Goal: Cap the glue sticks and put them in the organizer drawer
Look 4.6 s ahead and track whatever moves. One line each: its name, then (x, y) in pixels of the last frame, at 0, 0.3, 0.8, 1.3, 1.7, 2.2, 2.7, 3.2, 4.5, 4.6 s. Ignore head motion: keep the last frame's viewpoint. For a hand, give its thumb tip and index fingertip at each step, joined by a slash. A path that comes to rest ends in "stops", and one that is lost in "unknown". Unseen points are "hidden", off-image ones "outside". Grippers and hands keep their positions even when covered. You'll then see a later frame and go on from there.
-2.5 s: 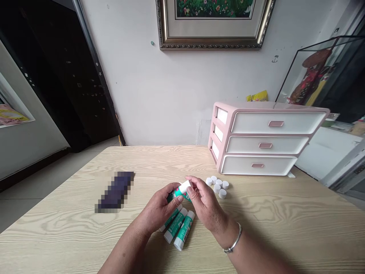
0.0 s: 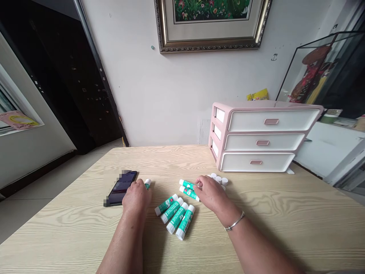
green and white glue stick: (147, 186) hidden hidden hidden hidden hidden hidden (164, 187) stops
green and white glue stick: (188, 185) (188, 185) (187, 184) (186, 183) (170, 181) (160, 181) (172, 187) (175, 189) (150, 184) (146, 181)
green and white glue stick: (190, 193) (190, 193) (190, 193) (190, 193) (190, 193) (190, 193) (190, 193) (190, 193) (189, 180) (190, 178)
white glue stick cap: (148, 182) hidden hidden hidden hidden hidden hidden (165, 182) stops
white glue stick cap: (209, 177) (209, 177) (209, 177) (209, 177) (208, 178) (208, 180) (189, 177) (182, 184) hidden hidden
left hand: (147, 188)/(144, 186) (155, 183)/(152, 180) (168, 185)/(167, 187) (174, 182)/(173, 186) (175, 177)/(178, 181) (166, 175)/(167, 174) (178, 192)/(180, 187) (175, 197)/(183, 189) (151, 173)/(150, 187) (155, 175)/(152, 187)
right hand: (196, 186)/(196, 185) (192, 191)/(192, 188) (191, 195)/(191, 191) (187, 186)/(187, 183) (194, 182)/(189, 174) (211, 181)/(204, 178) (192, 180)/(190, 172) (186, 187)/(182, 180) (196, 175)/(192, 174) (197, 176)/(193, 173)

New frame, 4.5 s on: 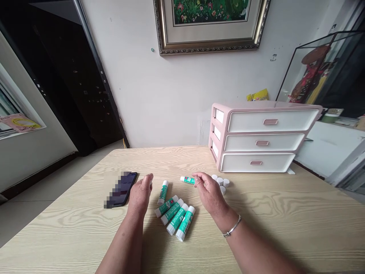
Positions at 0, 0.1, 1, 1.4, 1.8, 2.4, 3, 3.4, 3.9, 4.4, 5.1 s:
green and white glue stick: (163, 192) (163, 192) (148, 187) (147, 186) (153, 185) stops
green and white glue stick: (189, 180) (190, 179) (191, 177) (189, 176) (187, 178) (186, 182) (164, 182) (167, 186) (171, 189) (172, 191) (143, 187)
white glue stick cap: (165, 183) (165, 183) (153, 182) (150, 182) (154, 182) stops
white glue stick cap: (214, 177) (214, 177) (214, 177) (214, 177) (214, 177) (214, 177) (212, 177) (211, 177) (180, 181) (177, 187) (155, 186)
left hand: (151, 174)/(150, 188) (155, 176)/(152, 188) (153, 190)/(145, 190) (150, 190)/(143, 185) (154, 191)/(149, 183) (157, 186)/(153, 180) (170, 179)/(173, 184) (174, 184)/(175, 184) (179, 191)/(180, 189) (177, 195)/(180, 195) (142, 174)/(144, 187)

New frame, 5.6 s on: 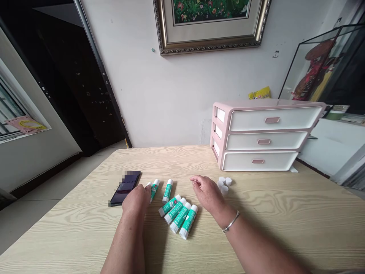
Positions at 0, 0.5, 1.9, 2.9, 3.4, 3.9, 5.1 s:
green and white glue stick: (168, 190) (168, 190) (162, 185) stops
green and white glue stick: (153, 190) (163, 187) (154, 187) stops
green and white glue stick: (147, 187) (158, 184) (146, 191) stops
green and white glue stick: (170, 205) (170, 205) (173, 201) (174, 189) (178, 189) (168, 186) (168, 186)
white glue stick cap: (156, 182) (165, 182) (157, 181) stops
white glue stick cap: (148, 184) (160, 182) (150, 182) stops
white glue stick cap: (220, 185) hidden (212, 182) (187, 179) (182, 185) hidden (169, 185)
left hand: (149, 184)/(146, 193) (168, 185)/(158, 182) (176, 201)/(176, 200) (179, 189)/(180, 186) (180, 191)/(184, 193) (170, 181)/(167, 196) (168, 189)/(166, 191)
right hand: (196, 181)/(191, 179) (209, 173)/(205, 171) (214, 183)/(213, 182) (189, 180)/(186, 175) (185, 188)/(181, 178) (191, 183)/(188, 176) (213, 173)/(210, 169)

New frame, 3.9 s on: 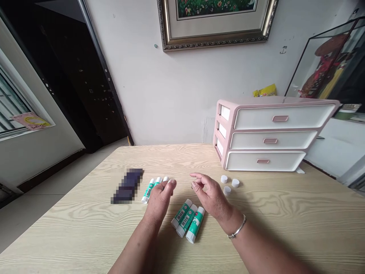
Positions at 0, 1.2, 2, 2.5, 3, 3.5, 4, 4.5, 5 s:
green and white glue stick: (181, 214) (181, 214) (185, 205) (183, 189) (184, 189) (178, 188) (178, 188) (177, 190) (170, 190)
white glue stick cap: (224, 179) hidden (218, 179) (194, 180) (189, 185) (185, 186) (181, 187) (178, 187) (172, 185)
left hand: (173, 179)/(170, 195) (170, 188)/(168, 189) (184, 208)/(184, 207) (187, 192)/(187, 186) (186, 190)/(189, 188) (178, 184)/(177, 200) (180, 183)/(180, 198) (175, 192)/(175, 192) (184, 201)/(180, 208)
right hand: (194, 183)/(191, 175) (216, 172)/(213, 168) (219, 180)/(215, 178) (195, 180)/(191, 174) (189, 188)/(185, 179) (188, 195)/(186, 175) (186, 194)/(183, 181) (195, 194)/(190, 189) (213, 185)/(209, 184)

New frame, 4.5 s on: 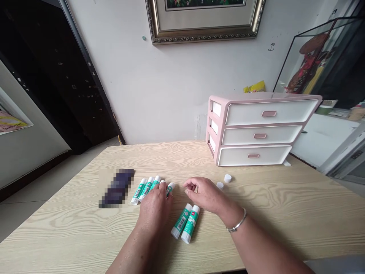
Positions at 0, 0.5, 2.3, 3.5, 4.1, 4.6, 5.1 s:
green and white glue stick: (169, 190) (159, 192) stops
green and white glue stick: (182, 221) (182, 221) (171, 191) (168, 193) (158, 206) stops
green and white glue stick: (190, 224) (190, 224) (190, 224) (201, 218) (186, 197) (184, 196) (181, 197)
white glue stick cap: (171, 186) (163, 186) stops
white glue stick cap: (220, 186) hidden (174, 187) hidden (166, 192) stops
white glue stick cap: (228, 178) (228, 178) (228, 178) (228, 178) (226, 180) (204, 181) (186, 192)
left hand: (168, 191)/(168, 190) (177, 200)/(173, 207) (178, 183)/(174, 199) (172, 191)/(171, 189) (189, 200)/(191, 190) (187, 199)/(189, 198) (181, 199)/(180, 205)
right hand: (189, 191)/(183, 187) (206, 181)/(203, 181) (179, 195)/(178, 169) (207, 221)/(200, 211) (222, 180)/(218, 173) (203, 182)/(200, 176) (188, 194)/(183, 184)

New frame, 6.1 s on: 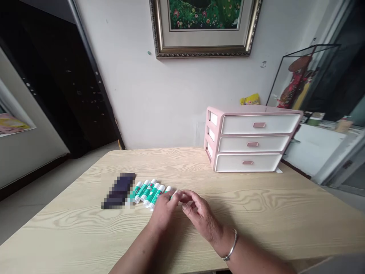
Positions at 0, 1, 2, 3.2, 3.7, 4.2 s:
green and white glue stick: (174, 196) (193, 194) (200, 195) stops
white organizer drawer with pink handle: (248, 163) (248, 163) (248, 163) (246, 163) (250, 167) (262, 180)
left hand: (182, 192)/(184, 202) (165, 189)/(159, 183) (173, 213)/(169, 199) (172, 212)/(172, 197) (170, 212)/(171, 197) (171, 214)/(171, 199)
right hand: (183, 204)/(181, 194) (192, 194)/(189, 185) (220, 183)/(219, 178) (245, 161)/(244, 165) (246, 163)/(247, 168) (263, 179)/(263, 183)

